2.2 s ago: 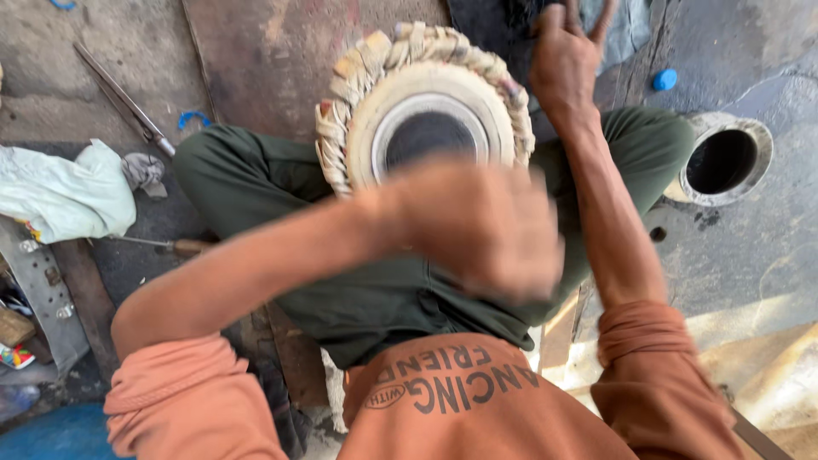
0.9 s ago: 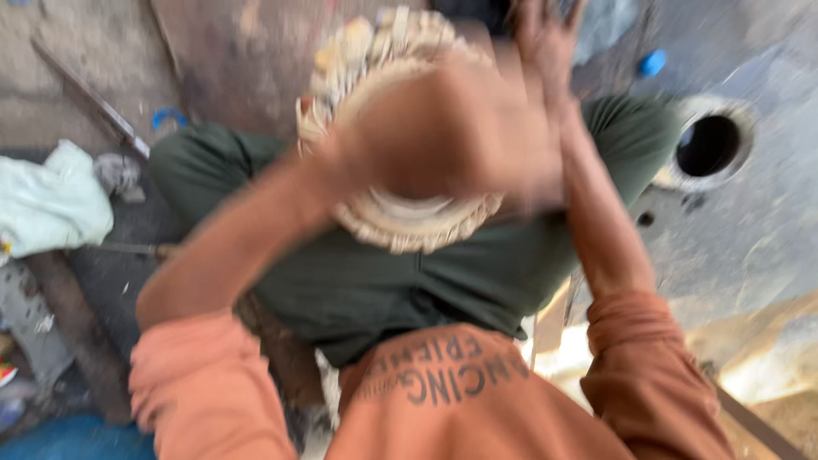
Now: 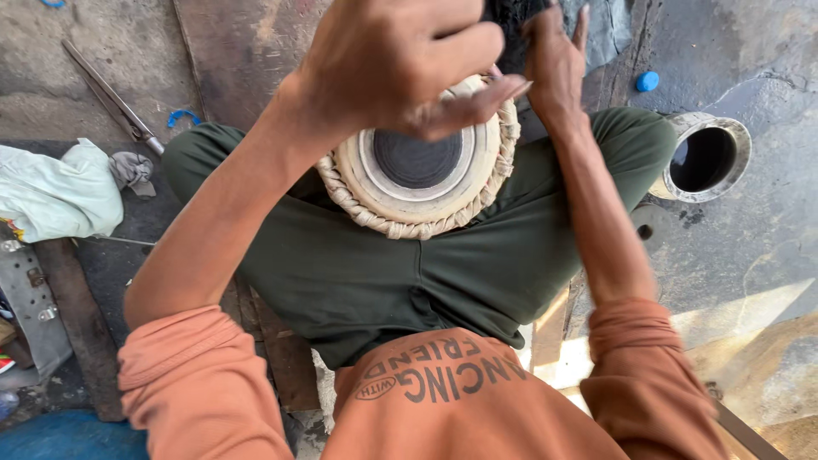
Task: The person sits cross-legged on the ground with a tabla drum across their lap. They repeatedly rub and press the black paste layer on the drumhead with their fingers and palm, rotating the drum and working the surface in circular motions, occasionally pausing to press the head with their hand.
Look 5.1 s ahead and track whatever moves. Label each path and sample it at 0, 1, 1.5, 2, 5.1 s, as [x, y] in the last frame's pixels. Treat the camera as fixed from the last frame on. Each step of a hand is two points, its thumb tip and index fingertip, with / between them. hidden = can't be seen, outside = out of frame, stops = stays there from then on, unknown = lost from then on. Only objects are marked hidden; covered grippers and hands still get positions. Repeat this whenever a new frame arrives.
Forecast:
left hand: [503, 137]/[475, 137] [536, 202]/[499, 178] [550, 134]/[527, 98] [526, 181]/[475, 147] [513, 138]/[469, 138]
right hand: [526, 35]/[526, 16] [522, 35]/[514, 28] [508, 44]/[500, 29] unknown

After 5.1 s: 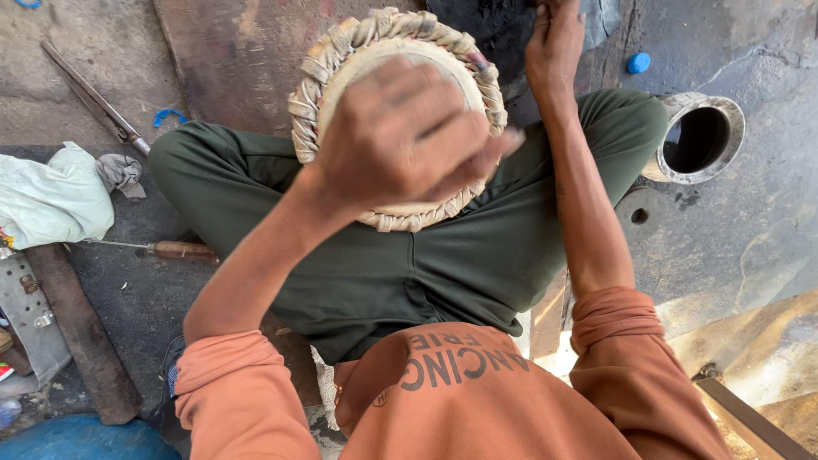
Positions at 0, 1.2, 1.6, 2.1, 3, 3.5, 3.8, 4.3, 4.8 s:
tabla drum: [397, 119] [397, 119] [397, 119] [397, 119] [397, 119] [397, 119] [405, 114] [414, 123] [415, 123]

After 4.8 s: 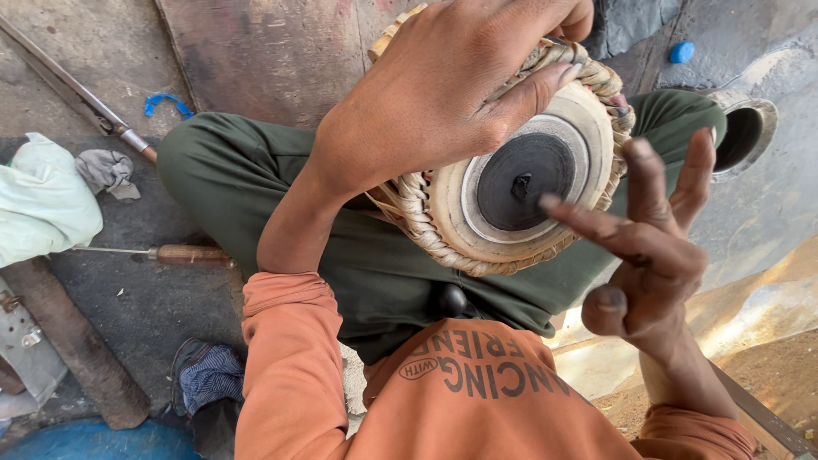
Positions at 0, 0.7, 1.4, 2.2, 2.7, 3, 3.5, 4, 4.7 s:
left hand: [549, 78]/[551, 44] [550, 79]/[560, 39] [560, 87]/[569, 44] [564, 84]/[562, 44] [563, 90]/[560, 45] stops
right hand: [580, 267]/[555, 209] [563, 233]/[540, 202] [568, 234]/[541, 199] [561, 231]/[535, 198] [566, 230]/[545, 196] [558, 234]/[536, 201] [564, 227]/[540, 193] [562, 230]/[538, 192] [555, 211]/[561, 168]

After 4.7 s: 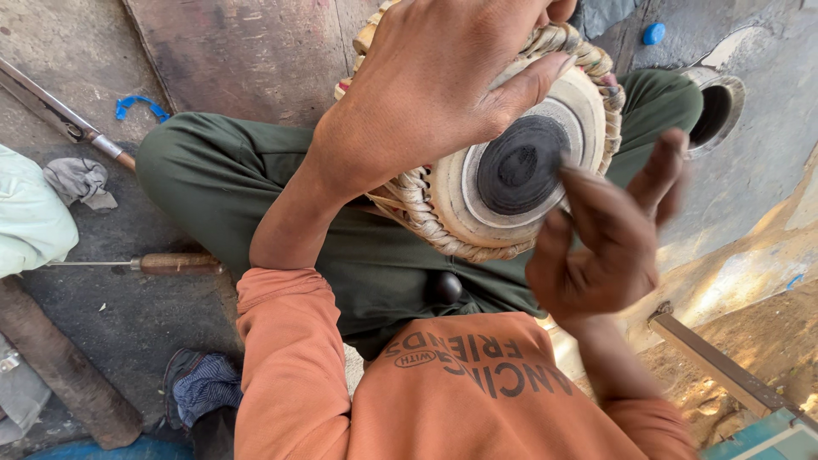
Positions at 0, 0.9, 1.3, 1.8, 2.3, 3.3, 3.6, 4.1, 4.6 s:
right hand: [548, 191]/[552, 148] [547, 230]/[533, 206] [561, 215]/[546, 185] [550, 209]/[542, 184] [555, 204]/[546, 178] [556, 198]/[554, 166] [537, 207]/[528, 178] [532, 211]/[524, 189] [533, 214]/[530, 197]

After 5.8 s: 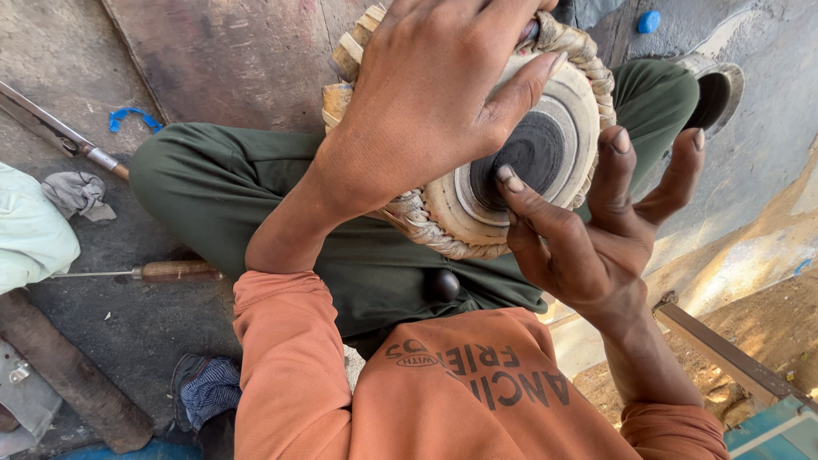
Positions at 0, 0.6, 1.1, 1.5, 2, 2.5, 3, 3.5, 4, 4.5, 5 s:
tabla drum: [484, 129] [480, 121] [482, 128] [474, 129] [473, 128] [473, 129] [472, 122] [464, 129] stops
left hand: [545, 62]/[545, 1] [519, 53]/outside [477, 25]/outside [517, 32]/[505, 13] [517, 33]/[498, 13] [517, 35]/[501, 18] [463, 34]/outside [507, 57]/[499, 21] [511, 52]/[504, 10] [502, 45]/[501, 7] [497, 32]/[500, 8]
right hand: [529, 211]/[516, 185] [577, 172]/[610, 118] [565, 184]/[577, 144] [548, 209]/[517, 194] [549, 211]/[524, 182] [534, 195]/[520, 165] [584, 143]/[607, 100] [535, 211]/[517, 187] [540, 196]/[517, 165] [537, 201]/[506, 170] [518, 206]/[494, 183]

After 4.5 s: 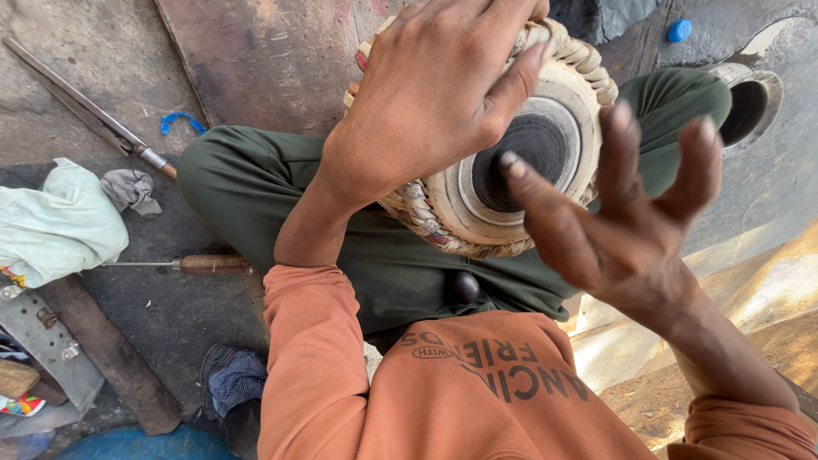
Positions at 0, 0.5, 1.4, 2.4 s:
right hand: [558, 205]/[528, 173] [540, 209]/[516, 185] [558, 189]/[551, 167] [535, 209]/[517, 181]

